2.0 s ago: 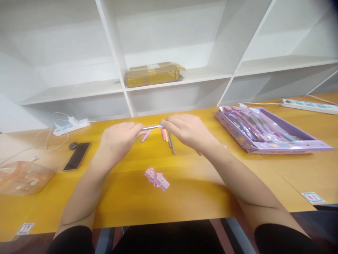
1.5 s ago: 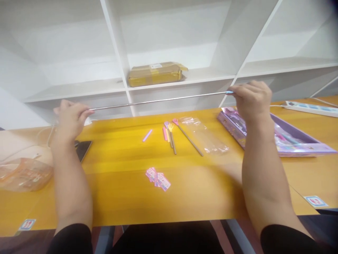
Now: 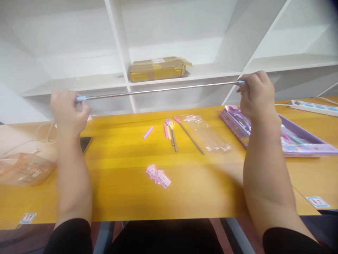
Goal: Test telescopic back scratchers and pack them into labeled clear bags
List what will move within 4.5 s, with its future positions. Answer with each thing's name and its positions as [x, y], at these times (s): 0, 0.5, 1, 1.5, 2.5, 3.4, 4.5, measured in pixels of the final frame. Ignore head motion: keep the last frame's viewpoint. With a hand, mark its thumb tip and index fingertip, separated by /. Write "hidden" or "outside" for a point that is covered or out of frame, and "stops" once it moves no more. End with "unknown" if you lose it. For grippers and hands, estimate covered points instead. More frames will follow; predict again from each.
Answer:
blue telescopic back scratcher: [157, 90] [159, 89] [152, 109] [152, 118] [147, 124] [154, 94] [158, 92]
left hand: [85, 102]/[83, 104] [87, 100]/[91, 100] [132, 113]/[133, 111] [147, 124]/[150, 121] [143, 125]/[145, 129] [79, 105]/[76, 108] [80, 103]/[81, 107]
right hand: [242, 85]/[233, 83] [248, 86]/[234, 83] [195, 107]/[183, 107] [177, 123]/[169, 123] [163, 127]/[163, 129] [247, 80]/[237, 84] [247, 88]/[237, 86]

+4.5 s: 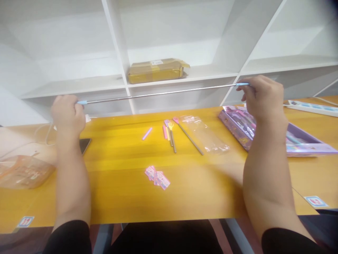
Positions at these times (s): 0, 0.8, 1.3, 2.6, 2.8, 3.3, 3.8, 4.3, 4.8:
blue telescopic back scratcher: [156, 94] [155, 94] [154, 96] [159, 96] [159, 97] [158, 98] [152, 117] [150, 127] [154, 129]
left hand: [79, 105]/[80, 109] [81, 105]/[81, 107] [85, 106]/[87, 108] [89, 107]/[93, 108] [89, 107]/[93, 109] [94, 108]/[99, 110] [131, 120]/[136, 123] [143, 126]/[146, 130] [149, 134]/[148, 135]
right hand: [244, 89]/[234, 88] [234, 90]/[227, 89] [229, 92]/[224, 91] [236, 91]/[233, 89] [237, 90]/[234, 89] [230, 93]/[226, 92] [185, 114]/[178, 116] [172, 125]/[168, 132] [172, 123]/[172, 127]

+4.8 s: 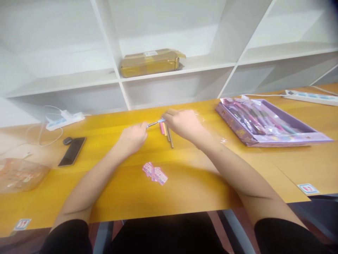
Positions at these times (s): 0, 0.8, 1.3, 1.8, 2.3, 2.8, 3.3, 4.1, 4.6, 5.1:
blue telescopic back scratcher: [149, 126] [151, 127] [150, 127] [151, 129] [152, 130] [152, 130] [148, 116] [157, 118] [176, 103] [166, 126]
clear plastic bag: [200, 129] [200, 129] [200, 129] [200, 129] [198, 128] [198, 127] [204, 110] [131, 114] [117, 107] [63, 108]
left hand: [145, 131]/[144, 132] [145, 134]/[143, 135] [147, 133]/[144, 136] [147, 135]/[145, 136] [148, 135]/[145, 135] [148, 136]/[147, 135] [145, 126]/[150, 124] [164, 129]/[163, 136] [156, 123]/[158, 127] [117, 99]/[124, 103]
right hand: [168, 119]/[168, 122] [189, 107]/[183, 106] [198, 105]/[194, 104] [193, 122]/[201, 119] [190, 127]/[195, 119] [190, 126]/[196, 124] [199, 101]/[206, 110] [170, 99]/[175, 113] [171, 98]/[167, 107] [162, 128]/[161, 137]

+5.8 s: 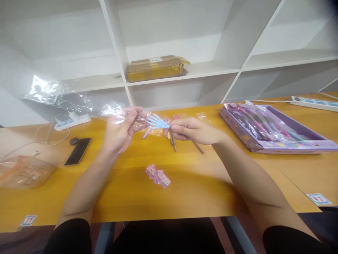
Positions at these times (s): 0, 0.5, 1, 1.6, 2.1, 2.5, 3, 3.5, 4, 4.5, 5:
blue telescopic back scratcher: [177, 128] [173, 131] [159, 123] [145, 113] [146, 114] [142, 120] [137, 115] [130, 114] [137, 112] [151, 115] [151, 106]
clear plastic bag: [89, 104] [81, 104] [76, 108] [81, 109] [94, 108] [111, 113] [112, 110] [128, 111] [136, 111] [150, 111] [149, 101]
left hand: [137, 109]/[139, 111] [151, 119]/[150, 119] [143, 113]/[140, 112] [129, 103]/[129, 105] [131, 104]/[132, 107] [147, 114]/[149, 116] [142, 110]/[144, 113] [162, 125]/[164, 129] [156, 121]/[155, 125] [161, 124]/[159, 121] [162, 135]/[160, 122]
right hand: [170, 127]/[167, 138] [165, 130]/[156, 126] [168, 129]/[167, 127] [169, 120]/[167, 124] [170, 120]/[167, 125] [162, 126]/[161, 132] [165, 125]/[167, 123] [157, 134]/[165, 129] [163, 135]/[160, 137] [160, 132]/[162, 134] [161, 130]/[165, 132]

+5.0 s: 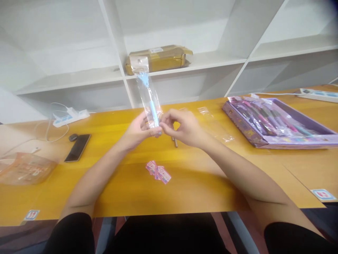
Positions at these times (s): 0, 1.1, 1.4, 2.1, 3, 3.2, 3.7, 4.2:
blue telescopic back scratcher: [151, 100] [147, 94] [148, 96] [149, 97] [139, 133] [135, 133] [141, 138] [149, 150]
clear plastic bag: [148, 94] [140, 77] [141, 81] [144, 85] [137, 126] [133, 126] [138, 130] [147, 143]
pink label card: [164, 175] [164, 175] [164, 175] [164, 175] [164, 175] [164, 175] [162, 170] [168, 124]
left hand: [162, 131]/[160, 117] [161, 125]/[161, 113] [162, 126]/[163, 117] [159, 125]/[161, 120] [132, 103]/[129, 103] [129, 101]/[125, 102] [130, 101]/[126, 102] [148, 120]/[145, 119]
right hand: [161, 126]/[165, 128] [158, 123]/[167, 120] [157, 122]/[168, 131] [160, 120]/[160, 132] [155, 162]/[166, 158] [163, 182]/[168, 172] [167, 175]/[168, 175] [176, 126]/[170, 123]

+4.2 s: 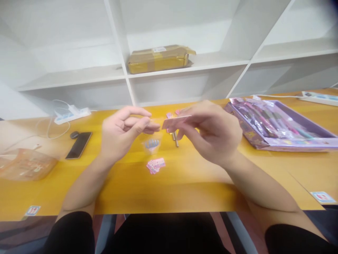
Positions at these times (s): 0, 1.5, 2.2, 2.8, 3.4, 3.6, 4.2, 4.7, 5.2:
blue telescopic back scratcher: [152, 149] [152, 151] [152, 146] [156, 136] [156, 137] [155, 137] [156, 134] [160, 137] [160, 138]
clear plastic bag: [150, 141] [152, 146] [152, 142] [156, 133] [155, 133] [155, 133] [155, 131] [160, 132] [160, 133]
pink label card: [175, 122] [148, 137] [151, 130] [158, 121] [160, 120] [158, 120] [155, 121] [160, 116] [161, 117]
left hand: [152, 118]/[148, 117] [151, 119]/[158, 119] [147, 112]/[153, 113] [147, 114]/[154, 109] [158, 119]/[156, 121] [159, 121]/[156, 120] [159, 123]/[154, 116] stops
right hand: [179, 125]/[174, 122] [170, 139]/[150, 136] [163, 138]/[156, 133] [157, 125]/[162, 131] [157, 125]/[164, 131] [157, 125]/[165, 131] [153, 131]/[164, 131] [159, 119]/[168, 126] [160, 120]/[167, 128]

